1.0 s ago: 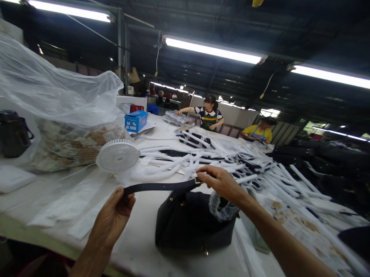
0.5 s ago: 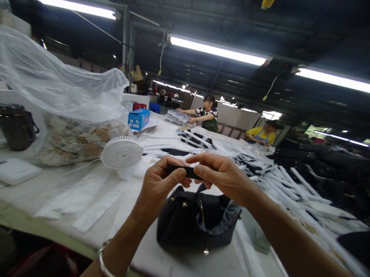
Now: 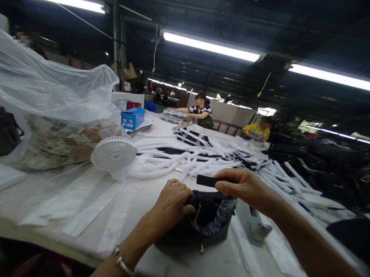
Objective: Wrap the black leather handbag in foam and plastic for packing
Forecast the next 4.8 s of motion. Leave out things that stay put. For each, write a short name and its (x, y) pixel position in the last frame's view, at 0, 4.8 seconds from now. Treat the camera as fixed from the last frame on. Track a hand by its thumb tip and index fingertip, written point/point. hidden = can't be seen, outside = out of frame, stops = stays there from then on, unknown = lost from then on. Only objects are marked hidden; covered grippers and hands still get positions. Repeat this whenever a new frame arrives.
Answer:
black leather handbag: (197, 222) (182, 205)
left hand: (193, 210)/(193, 201) (202, 206)/(197, 207)

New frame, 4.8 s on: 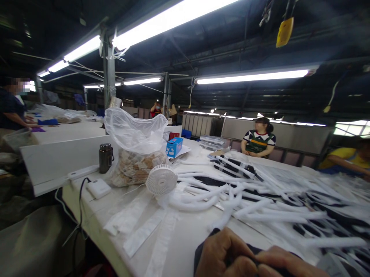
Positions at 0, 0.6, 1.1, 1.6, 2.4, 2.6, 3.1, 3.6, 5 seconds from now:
black leather handbag: (231, 254) outside outside outside outside outside outside outside outside
left hand: (258, 265)/(252, 267) (234, 250)/(237, 235) (234, 262)/(239, 249) (241, 271)/(238, 253) (234, 265)/(233, 254) (234, 263)/(233, 254) outside/(238, 270) outside/(241, 272) (234, 265)/(233, 276)

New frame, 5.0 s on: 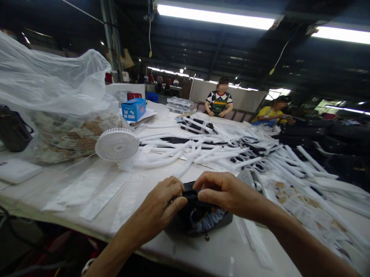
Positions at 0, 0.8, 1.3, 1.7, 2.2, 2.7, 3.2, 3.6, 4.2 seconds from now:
black leather handbag: (198, 212) (186, 207) (197, 199) (193, 204) (190, 203) (194, 202) (193, 204) stops
left hand: (186, 198)/(185, 205) (171, 177)/(171, 190) (153, 192)/(158, 190) (157, 191)/(159, 185) (180, 196)/(178, 193) (179, 191)/(176, 193) (179, 197)/(179, 197) (180, 195)/(180, 196) (183, 198)/(182, 194)
right hand: (198, 199)/(195, 197) (189, 170)/(177, 185) (218, 145)/(208, 147) (202, 156)/(195, 163) (199, 176)/(196, 175) (187, 200)/(186, 196) (184, 189)/(190, 204) (184, 190)/(194, 204) (190, 193)/(196, 207)

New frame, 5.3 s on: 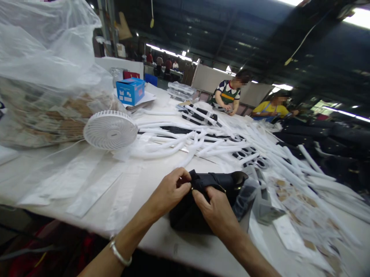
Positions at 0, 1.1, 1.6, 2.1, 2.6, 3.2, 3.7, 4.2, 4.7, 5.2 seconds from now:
black leather handbag: (206, 202) (221, 220) (228, 233) (231, 234) (237, 219) (251, 250) (243, 253) (235, 253) (230, 254) (230, 248)
long clear plastic sleeve: (246, 196) (244, 203) (236, 178) (233, 166) (232, 152) (275, 167) (267, 166) (260, 171) (259, 170) (261, 167)
left hand: (188, 183)/(190, 183) (224, 188)/(219, 203) (206, 198)/(211, 196) (238, 182)/(230, 164) (252, 178)/(231, 170) (255, 202)/(247, 191) (246, 204)/(243, 193) (237, 197)/(231, 188) (232, 201)/(235, 193) (227, 194)/(216, 195)
right hand: (195, 190)/(195, 196) (231, 174)/(230, 181) (232, 207)/(216, 152) (252, 159)/(229, 147) (229, 135)/(221, 131) (257, 200)/(254, 194) (254, 202)/(246, 188) (250, 207)/(244, 215) (249, 205)/(243, 211) (217, 226)/(214, 222)

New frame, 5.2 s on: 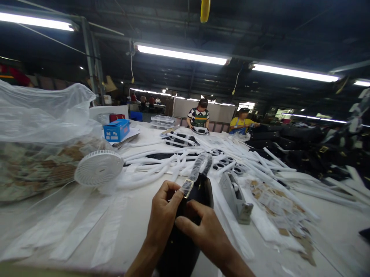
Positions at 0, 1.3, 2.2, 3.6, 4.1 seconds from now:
black leather handbag: (188, 227) (189, 223) (188, 227) (193, 225) (190, 197)
long clear plastic sleeve: (198, 167) (194, 174) (188, 184) (200, 183) (180, 157)
left hand: (182, 190)/(178, 194) (177, 208)/(180, 217) (165, 230)/(174, 231) (183, 230)/(181, 220) (172, 180)/(171, 180)
right hand: (179, 216)/(179, 215) (185, 210)/(184, 221) (179, 230)/(180, 244) (213, 152)/(204, 150) (195, 132)/(189, 140)

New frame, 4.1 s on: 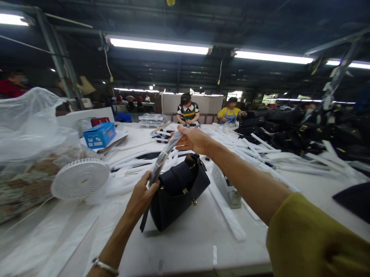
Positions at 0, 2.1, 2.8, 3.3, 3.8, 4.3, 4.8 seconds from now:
long clear plastic sleeve: (165, 155) (174, 155) stops
small clear plastic sleeve: hidden hidden hidden (264, 204) (223, 248) (174, 244) (165, 266)
right hand: (176, 127)/(172, 137) (262, 205)/(262, 206) (258, 201)/(254, 206) (262, 200)/(263, 209) (226, 238)/(232, 247) (193, 271)/(190, 273) (169, 242)/(173, 249)

